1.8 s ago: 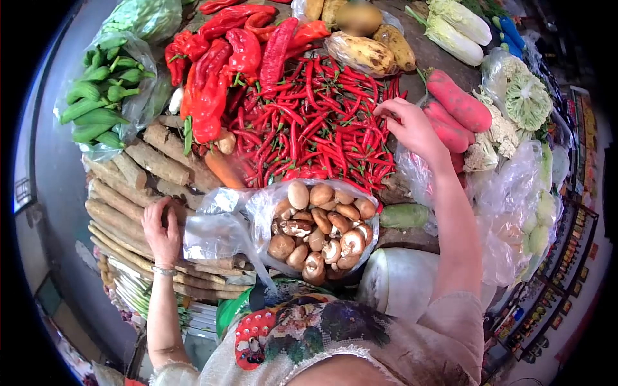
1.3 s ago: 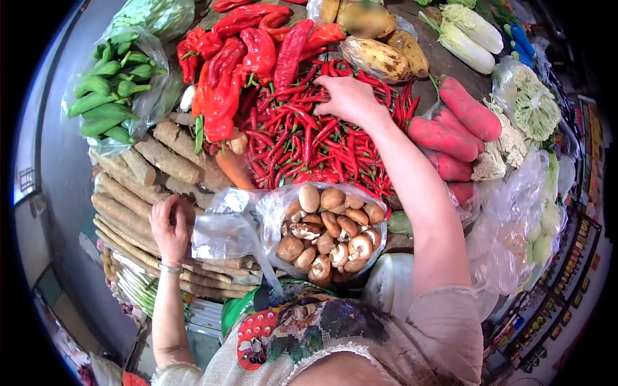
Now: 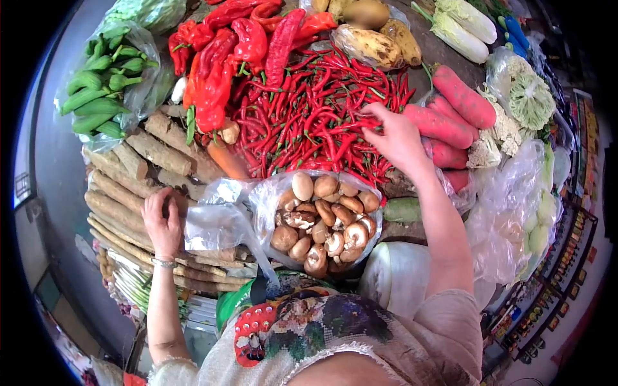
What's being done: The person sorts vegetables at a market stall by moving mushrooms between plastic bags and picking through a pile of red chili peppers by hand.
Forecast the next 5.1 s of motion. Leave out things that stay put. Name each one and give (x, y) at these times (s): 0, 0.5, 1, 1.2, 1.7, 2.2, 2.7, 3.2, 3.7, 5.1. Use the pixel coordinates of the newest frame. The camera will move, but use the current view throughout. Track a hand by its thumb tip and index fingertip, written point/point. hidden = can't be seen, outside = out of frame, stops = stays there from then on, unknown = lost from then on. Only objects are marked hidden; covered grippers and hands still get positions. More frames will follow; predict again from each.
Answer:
right hand: (364, 131)/(364, 111) (344, 105)/(343, 92) (324, 115)/(326, 113) (367, 107)/(364, 108) (347, 78)/(345, 73) (346, 82)/(347, 78) (339, 97)/(340, 94) (313, 74)/(315, 67) (337, 78)/(340, 72) (294, 89)/(304, 86)

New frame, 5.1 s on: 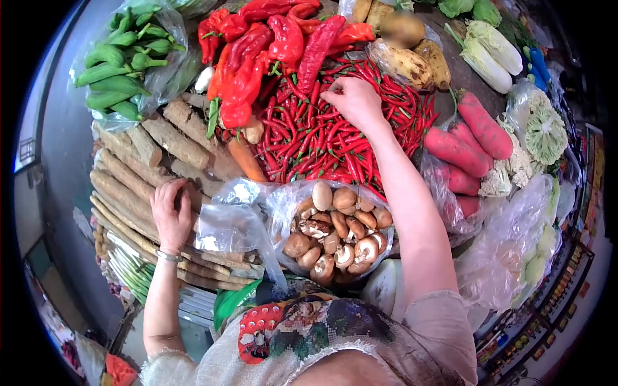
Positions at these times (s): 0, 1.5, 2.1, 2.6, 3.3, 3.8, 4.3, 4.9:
handful of thin red chili peppers: hidden hidden (328, 97) (364, 112) (348, 96) (401, 129) (376, 105) (350, 84)
right hand: (326, 97)/(335, 95) (349, 122)/(353, 112) (324, 105)/(329, 98) (364, 114)/(367, 112) (340, 104)/(346, 101) (405, 103)/(404, 114) (360, 107)/(359, 99) (356, 92)/(352, 80)

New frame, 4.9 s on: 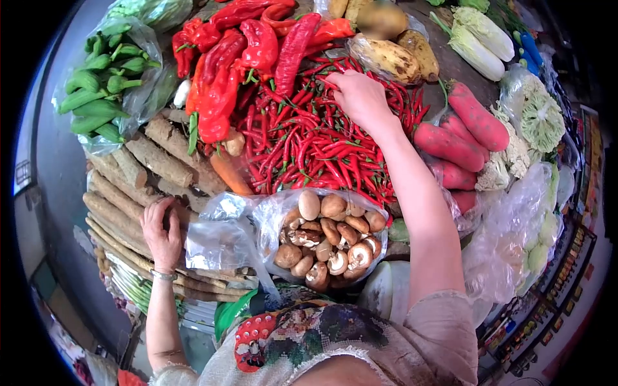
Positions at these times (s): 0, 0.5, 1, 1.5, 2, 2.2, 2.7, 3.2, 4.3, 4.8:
handful of thin red chili peppers: (331, 85) (368, 68) (346, 83) (402, 96) (407, 95) (387, 89) (415, 94) (431, 94) (413, 120) (363, 108)
right hand: (338, 93)/(333, 81) (353, 75)/(351, 68) (346, 91)/(347, 83) (387, 95)/(392, 88) (391, 98)/(389, 90) (377, 90)/(377, 84) (409, 96)/(412, 93) (416, 94)/(412, 89) (408, 113)/(405, 109) (351, 117)/(348, 113)

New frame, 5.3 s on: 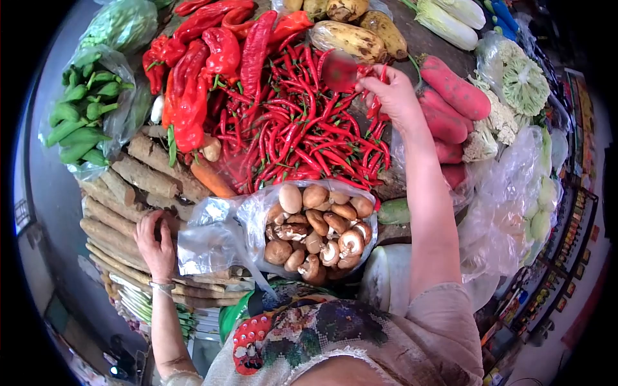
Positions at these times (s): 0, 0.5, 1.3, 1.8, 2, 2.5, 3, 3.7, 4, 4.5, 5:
handful of thin red chili peppers: (375, 85) (340, 85) hidden hidden hidden hidden hidden hidden hidden hidden hidden
right hand: (361, 78)/(357, 75) (330, 92)/(337, 90) (297, 140)/(294, 128) (370, 109)/(371, 94) (331, 124)/(331, 110) (349, 84)/(347, 69) (336, 108)/(342, 102) (350, 87)/(352, 79) (350, 81)/(352, 73) (375, 103)/(375, 101) (309, 128)/(303, 112)

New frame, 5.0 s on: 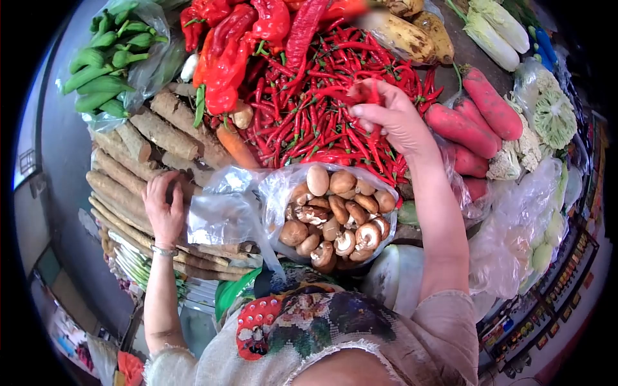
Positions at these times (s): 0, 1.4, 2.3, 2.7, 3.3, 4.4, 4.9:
right hand: (356, 112)/(350, 95) (367, 106)/(367, 88) (333, 102)/(329, 89) (344, 127)/(345, 114) (404, 108)/(392, 102) (350, 109)/(351, 99) (361, 118)/(361, 106)

